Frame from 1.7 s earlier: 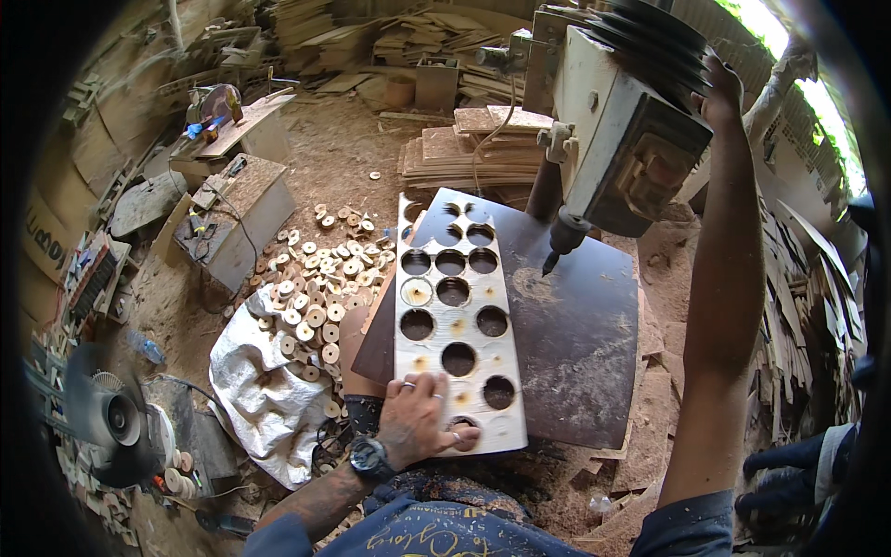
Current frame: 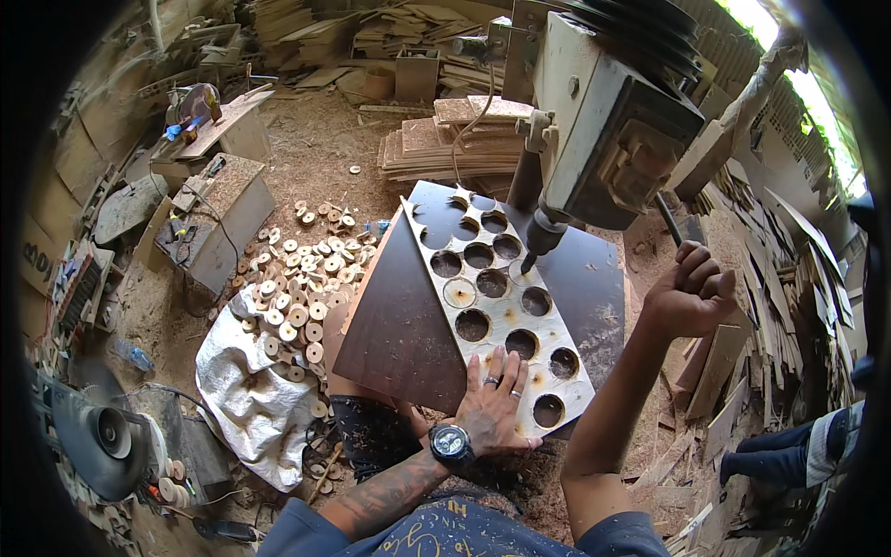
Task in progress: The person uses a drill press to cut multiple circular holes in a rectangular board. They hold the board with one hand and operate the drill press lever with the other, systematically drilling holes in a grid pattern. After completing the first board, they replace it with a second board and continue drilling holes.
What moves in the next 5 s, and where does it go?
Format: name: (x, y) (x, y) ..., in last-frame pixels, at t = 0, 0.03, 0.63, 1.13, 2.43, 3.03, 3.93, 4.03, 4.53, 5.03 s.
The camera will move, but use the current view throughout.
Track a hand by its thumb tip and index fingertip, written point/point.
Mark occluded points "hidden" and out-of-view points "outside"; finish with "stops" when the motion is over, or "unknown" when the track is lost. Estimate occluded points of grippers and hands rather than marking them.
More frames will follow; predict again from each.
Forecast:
pale wooden board with circular holes: (493, 306) (493, 302) hidden hidden (425, 292) (451, 329) (492, 284) stops
black drill press feed lever: (670, 223) (671, 219) (661, 225) (658, 226) (695, 65) (695, 64) (704, 102) (698, 123) (678, 196) (667, 214)
right hand: (732, 269)/(702, 299) (730, 270)/(700, 299) (716, 293)/(681, 311) (716, 299)/(679, 312) (697, 25)/(690, 39) (693, 27)/(693, 44) (722, 37)/(715, 52) (739, 53)/(729, 69) (754, 214)/(730, 257) (727, 270)/(697, 297)

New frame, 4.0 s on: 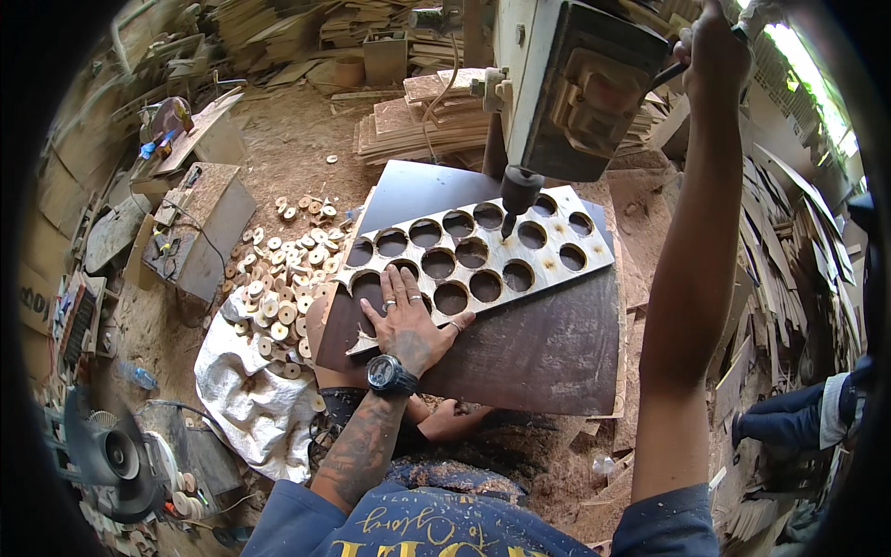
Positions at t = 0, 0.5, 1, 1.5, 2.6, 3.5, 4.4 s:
pale wooden board with circular holes: (472, 260) (471, 258) (470, 259) (470, 259) (471, 258) (449, 289) (448, 290)
black drill press feed lever: (672, 71) (657, 149) (648, 170) (640, 179) (680, 91) (687, 64) (650, 172)
left hand: (472, 317)/(397, 270) (458, 316)/(397, 256) (460, 317)/(406, 262) (461, 317)/(409, 263) (462, 318)/(432, 265) (467, 351)/(426, 288) (464, 351)/(426, 293)
right hand: outside/(699, 12) (745, 163)/(723, 212) (721, 227)/(690, 259) (708, 258)/(672, 272) (725, 21)/(725, 50) outside/(707, 23) (723, 229)/(691, 260)

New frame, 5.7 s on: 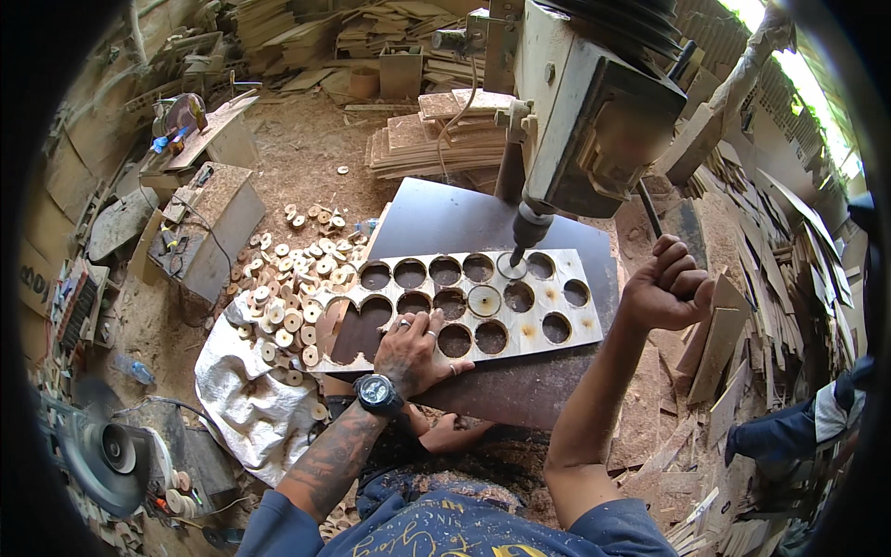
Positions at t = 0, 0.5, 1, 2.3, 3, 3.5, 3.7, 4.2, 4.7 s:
pale wooden board with circular holes: (454, 306) (457, 305) (459, 305) (334, 286) (438, 290) stops
black drill press feed lever: (650, 210) (693, 134) (658, 201) (683, 59) (689, 114) (665, 190) (659, 198) (653, 204) (648, 210)
left hand: (471, 368)/(436, 312) (471, 366)/(442, 312) (468, 367)/(440, 318) (320, 361)/(297, 309) (443, 352)/(417, 299) (432, 352)/(391, 309) stops
right hand: (713, 280)/(675, 294) (745, 71)/(740, 107) (736, 256)/(699, 281) (681, 19)/(673, 20) (716, 43)/(719, 70) (741, 210)/(718, 250) (736, 241)/(705, 271) (722, 267)/(687, 288) (709, 281)/(673, 296)

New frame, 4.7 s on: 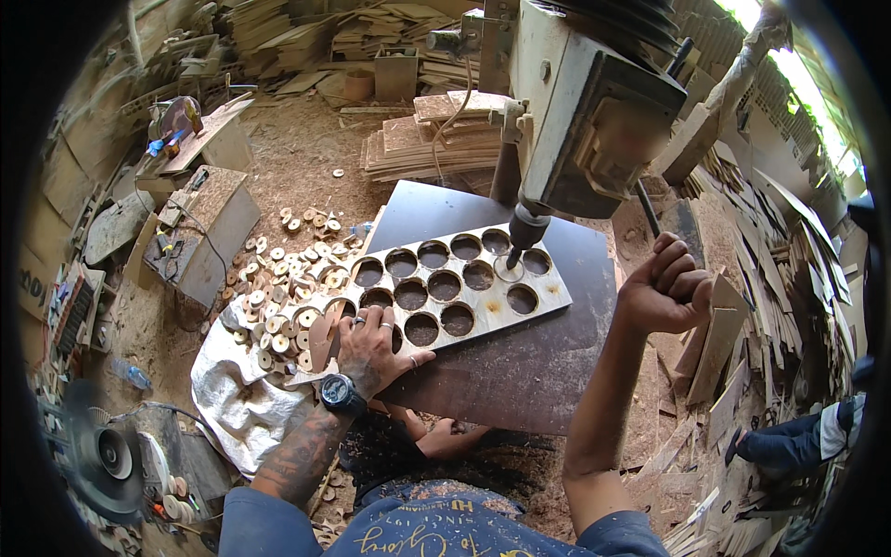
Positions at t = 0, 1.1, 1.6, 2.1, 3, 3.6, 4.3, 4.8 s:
pale wooden board with circular holes: (434, 294) (398, 294) (346, 316) (401, 320) stops
black drill press feed lever: (647, 210) (684, 54) (682, 56) (690, 86) (658, 199) (650, 208) (647, 212) (672, 175)
left hand: (433, 361)/(387, 315) (396, 363)/(353, 314) (326, 387)/(288, 339) (382, 392)/(348, 334) stops
right hand: (710, 281)/(674, 297) (684, 11)/(687, 36) (682, 14)/(682, 35) (699, 25)/(706, 49) (714, 236)/(699, 273) (695, 262)/(676, 293) (690, 268)/(669, 298) (754, 169)/(734, 210)

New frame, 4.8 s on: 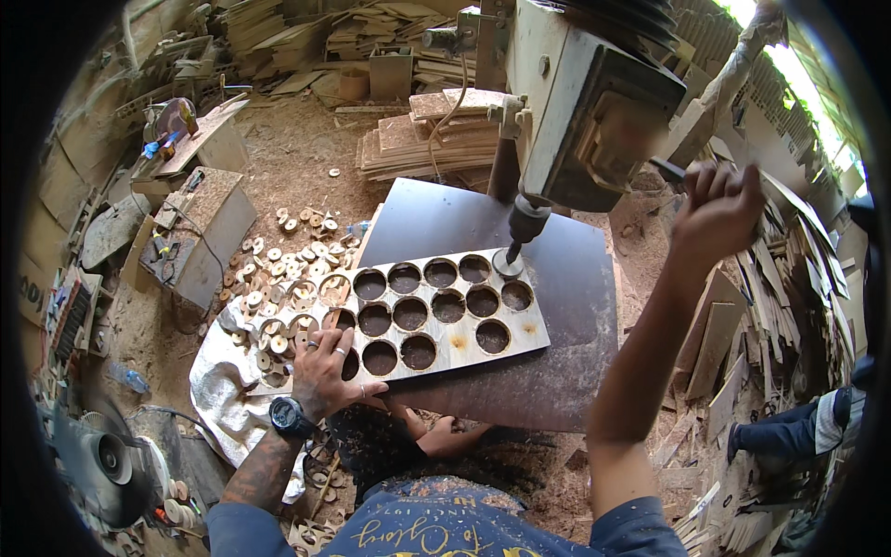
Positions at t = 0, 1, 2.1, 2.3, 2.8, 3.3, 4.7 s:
pale wooden board with circular holes: (401, 319) (401, 320) (270, 311) (273, 303) (343, 307) (392, 283) (392, 282)
black drill press feed lever: (670, 168) (666, 169) (688, 58) (689, 58) (688, 53) (694, 75) (648, 204)
left hand: (384, 393)/(347, 333) (385, 390)/(349, 333) (267, 386)/(227, 361) (264, 384)/(233, 370) (335, 375)/(294, 330) (390, 351)/(346, 305) (389, 354)/(346, 312)
right hand: (751, 161)/(732, 203) (754, 164)/(734, 206) (686, 12)/(681, 28) (688, 16)/(684, 32) (686, 15)/(682, 32) (700, 21)/(697, 35) (695, 249)/(677, 284)

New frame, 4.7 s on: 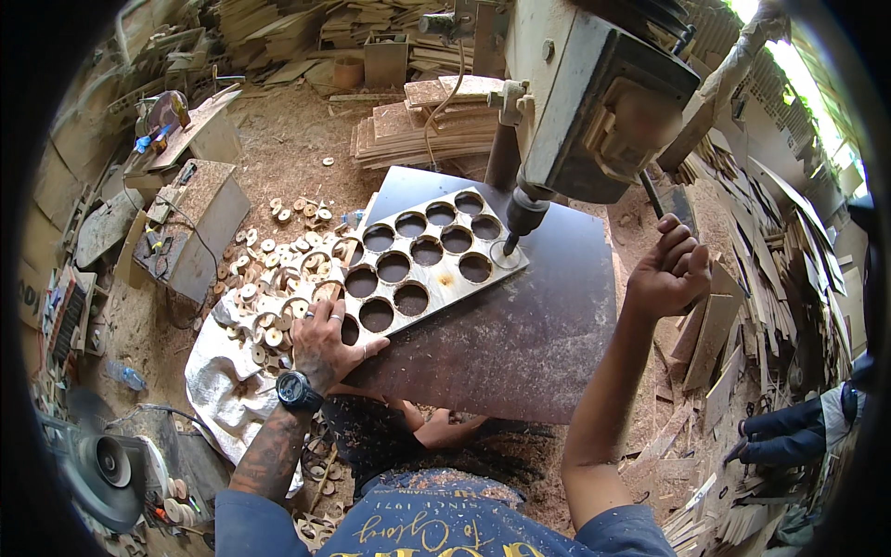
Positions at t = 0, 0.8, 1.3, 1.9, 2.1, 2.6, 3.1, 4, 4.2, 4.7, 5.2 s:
pale wooden board with circular holes: (387, 273) (387, 272) (388, 271) (416, 268) (436, 263) (438, 250) stops
black drill press feed lever: (651, 196) (651, 197) (676, 161) (678, 43) (680, 44) (702, 77) (667, 172) (651, 195) stops
left hand: (385, 346)/(341, 305) (385, 346)/(339, 303) (368, 358)/(332, 301) (396, 344)/(367, 299) (428, 330)/(398, 284) (423, 301)/(397, 258) stops
right hand: (699, 244)/(679, 279) (703, 248)/(678, 279) (765, 154)/(740, 198) (676, 5)/(670, 18) (678, 5)/(678, 23) (706, 25)/(719, 57) (731, 180)/(720, 223) (690, 244)/(674, 275) (688, 247)/(672, 278) (699, 243)/(678, 279) (698, 242)/(679, 279)

